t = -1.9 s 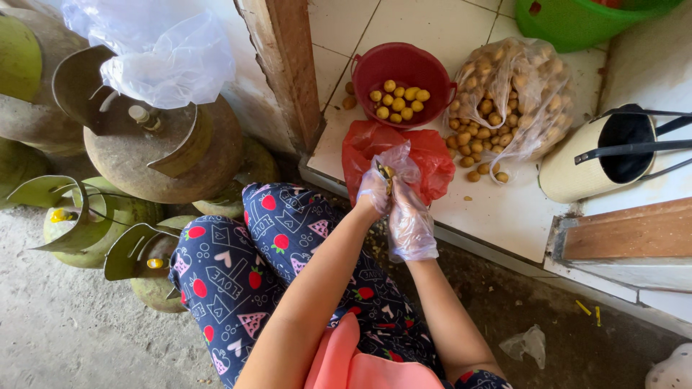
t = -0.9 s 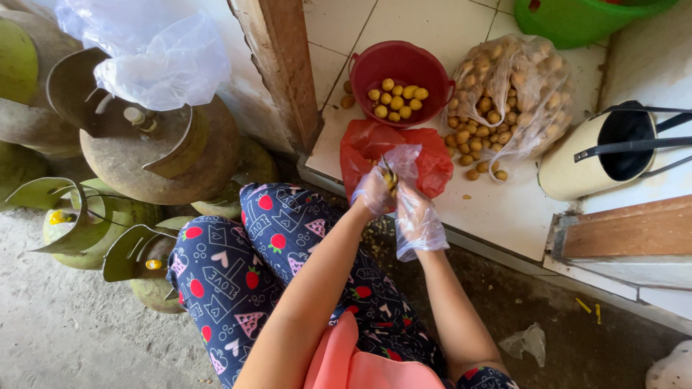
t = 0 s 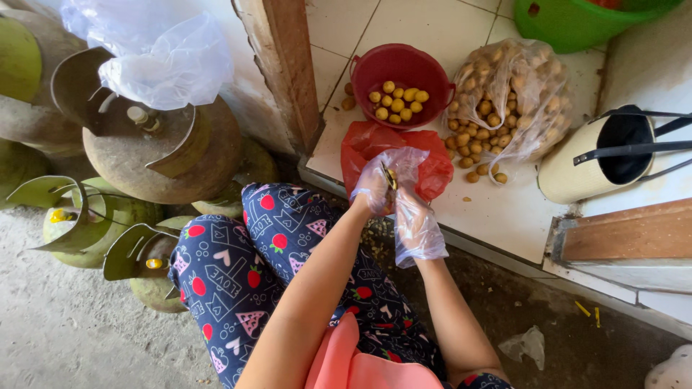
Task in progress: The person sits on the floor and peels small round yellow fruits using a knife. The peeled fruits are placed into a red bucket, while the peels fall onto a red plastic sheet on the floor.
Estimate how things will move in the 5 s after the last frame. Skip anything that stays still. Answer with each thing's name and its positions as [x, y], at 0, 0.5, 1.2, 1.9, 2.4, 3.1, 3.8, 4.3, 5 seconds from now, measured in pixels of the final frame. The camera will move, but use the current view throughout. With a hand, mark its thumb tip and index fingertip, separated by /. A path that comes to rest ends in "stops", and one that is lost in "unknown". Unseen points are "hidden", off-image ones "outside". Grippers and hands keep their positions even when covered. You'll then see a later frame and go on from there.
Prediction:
small knife: [387, 174] [396, 169] [381, 175] [390, 167] [402, 165] [408, 166] [403, 170] [414, 159] [413, 164]
small round yellow fruit: [390, 176] [394, 176] [388, 168] [392, 175] [398, 178] [401, 166] [407, 161] [407, 168] [404, 166]
left hand: [385, 163]/[393, 169] [392, 165]/[405, 166] [391, 161]/[398, 150] [386, 165]/[397, 167] [402, 181]/[404, 170] [406, 178]/[407, 173] [391, 172]/[388, 164] [401, 186]/[401, 177] [403, 172]/[394, 160]
right hand: [399, 204]/[399, 191] [405, 198]/[407, 185] [394, 200]/[388, 180] [402, 197]/[403, 183] [410, 191]/[412, 178] [412, 191]/[415, 178] [408, 192]/[409, 174] [418, 181]/[421, 167] [416, 184]/[418, 173]

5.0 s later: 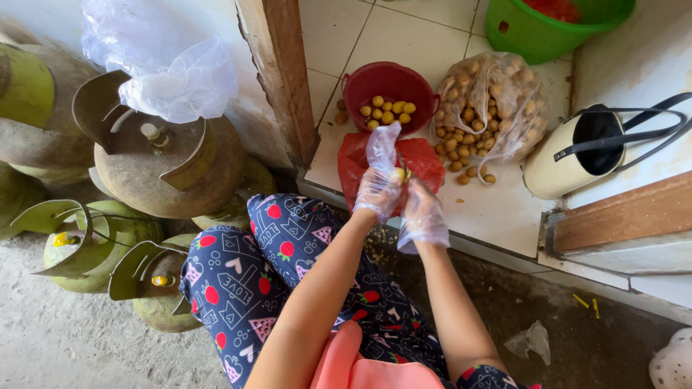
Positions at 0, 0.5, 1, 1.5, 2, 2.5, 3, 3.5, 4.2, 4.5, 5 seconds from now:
small knife: [408, 173] [419, 164] [399, 174] [412, 178] [404, 175] [387, 176] [385, 178] [390, 177] stops
small round yellow fruit: [399, 175] [407, 178] [401, 179] [408, 187] [392, 182] [389, 181] [387, 179] [392, 184] [393, 190] [392, 188] [394, 182]
left hand: [399, 180]/[390, 171] [414, 194]/[416, 187] [404, 190]/[405, 181] [411, 199]/[416, 182] [387, 176]/[397, 179] [389, 190]/[390, 184] [383, 167]/[395, 172] [387, 171]/[396, 179] [384, 175]/[389, 179] [379, 172]/[382, 174] [392, 183]/[391, 182]
right hand: [412, 191]/[413, 181] [424, 188]/[418, 198] [409, 200]/[411, 183] [416, 196]/[414, 183] [407, 199]/[409, 187] [392, 195]/[391, 175] [396, 200]/[392, 187] [397, 194]/[392, 187] [403, 199]/[401, 188] stops

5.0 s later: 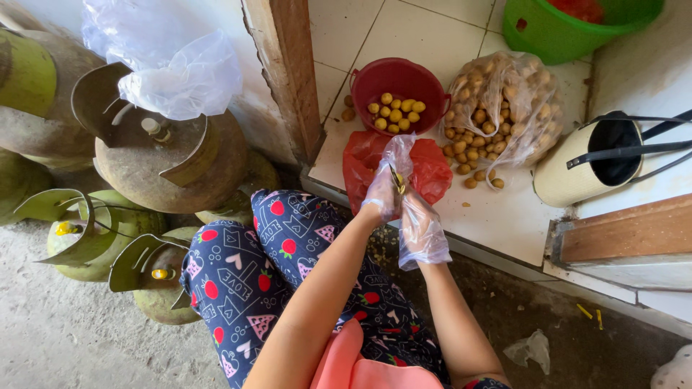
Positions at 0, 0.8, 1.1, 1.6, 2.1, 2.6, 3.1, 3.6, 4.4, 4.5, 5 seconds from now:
left hand: [396, 181]/[395, 180] [383, 164]/[396, 177] [386, 164]/[397, 180] [390, 166]/[402, 184] [386, 165]/[394, 175] [387, 165]/[393, 176] [393, 172]/[400, 180] [384, 159]/[390, 172] [393, 171]/[397, 159] [392, 168]/[397, 160] [384, 165]/[403, 172]

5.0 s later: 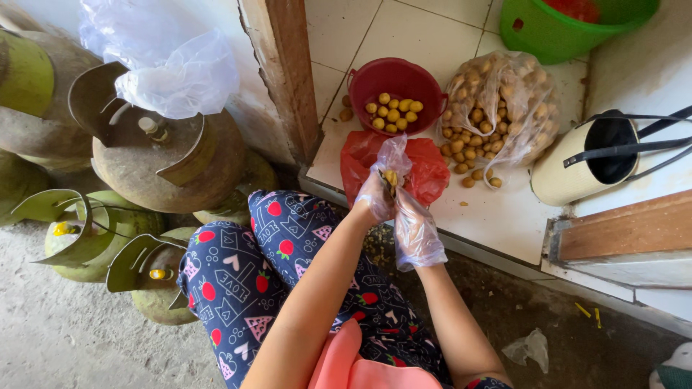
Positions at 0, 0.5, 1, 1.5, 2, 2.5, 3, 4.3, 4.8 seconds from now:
small knife: [387, 184] [393, 179] [394, 182] [404, 177] [393, 175] [409, 172] [394, 173] [388, 170] [389, 167]
left hand: [384, 166]/[402, 174] [384, 163]/[401, 172] [394, 187]/[400, 168] [391, 194]/[396, 177] [390, 163]/[399, 166] [394, 168]/[400, 169] [398, 173]/[402, 171] [389, 169]/[394, 169] [388, 171]/[392, 171]
right hand: [399, 206]/[397, 189] [403, 202]/[400, 183] [405, 205]/[404, 190] [410, 195]/[409, 186] [405, 195]/[405, 189] [412, 196]/[415, 183] [405, 193]/[403, 178] [400, 193]/[398, 175] [399, 189]/[400, 175]

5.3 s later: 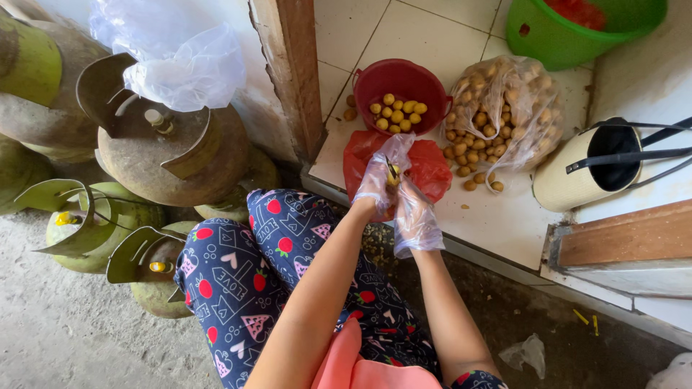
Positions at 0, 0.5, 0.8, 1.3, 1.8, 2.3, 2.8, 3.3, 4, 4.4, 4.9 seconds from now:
small knife: [390, 169] [405, 169] [396, 172] [402, 170] [382, 178] [401, 173] [393, 193] [401, 182] [408, 181] [435, 211] [444, 180]
small round yellow fruit: [394, 173] [390, 179] [390, 178] [391, 175] [386, 174] [393, 186] [369, 167] [380, 173] [382, 182] [410, 98] hidden
left hand: [382, 163]/[392, 167] [388, 164]/[395, 172] [394, 169]/[396, 171] [380, 161]/[393, 175] [372, 160]/[386, 170] [383, 165]/[395, 172] [359, 152]/[378, 163] [371, 159]/[381, 168] [376, 166]/[382, 171] [378, 110]/[387, 110] [358, 143]/[376, 146]
right hand: [400, 195]/[400, 177] [409, 193]/[411, 183] [402, 197]/[406, 187] [405, 194]/[408, 182] [396, 200]/[395, 182] [404, 192]/[404, 178] [394, 203]/[391, 197] [400, 195]/[401, 179] [407, 189]/[409, 180] [437, 223]/[437, 217] [434, 193]/[449, 182]

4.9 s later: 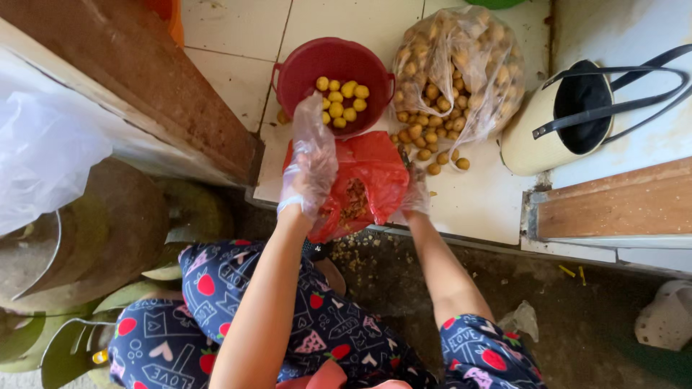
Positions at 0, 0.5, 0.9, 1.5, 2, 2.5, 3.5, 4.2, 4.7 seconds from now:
small knife: [405, 161] [428, 161] [360, 191] [330, 216] [333, 213] [357, 202] [343, 203] [336, 210] [361, 189]
small round yellow-brown fruit: hidden [418, 172] [354, 202] [347, 205] [345, 203] [356, 211] [353, 199] [351, 196] [363, 201]
left hand: [292, 156]/[315, 152] [316, 169]/[335, 173] [339, 185]/[358, 185] [337, 187]/[352, 192] [324, 180]/[344, 196] [343, 186]/[357, 195] [342, 185]/[349, 176] [341, 182]/[353, 198] [365, 194]/[373, 197]
right hand: [398, 178]/[412, 161] [409, 175]/[415, 179] [366, 215]/[365, 193] [349, 243]/[342, 229] [351, 241]/[347, 222] [362, 216]/[360, 203] [361, 228]/[356, 212] [357, 231]/[349, 220] [367, 210]/[362, 201]

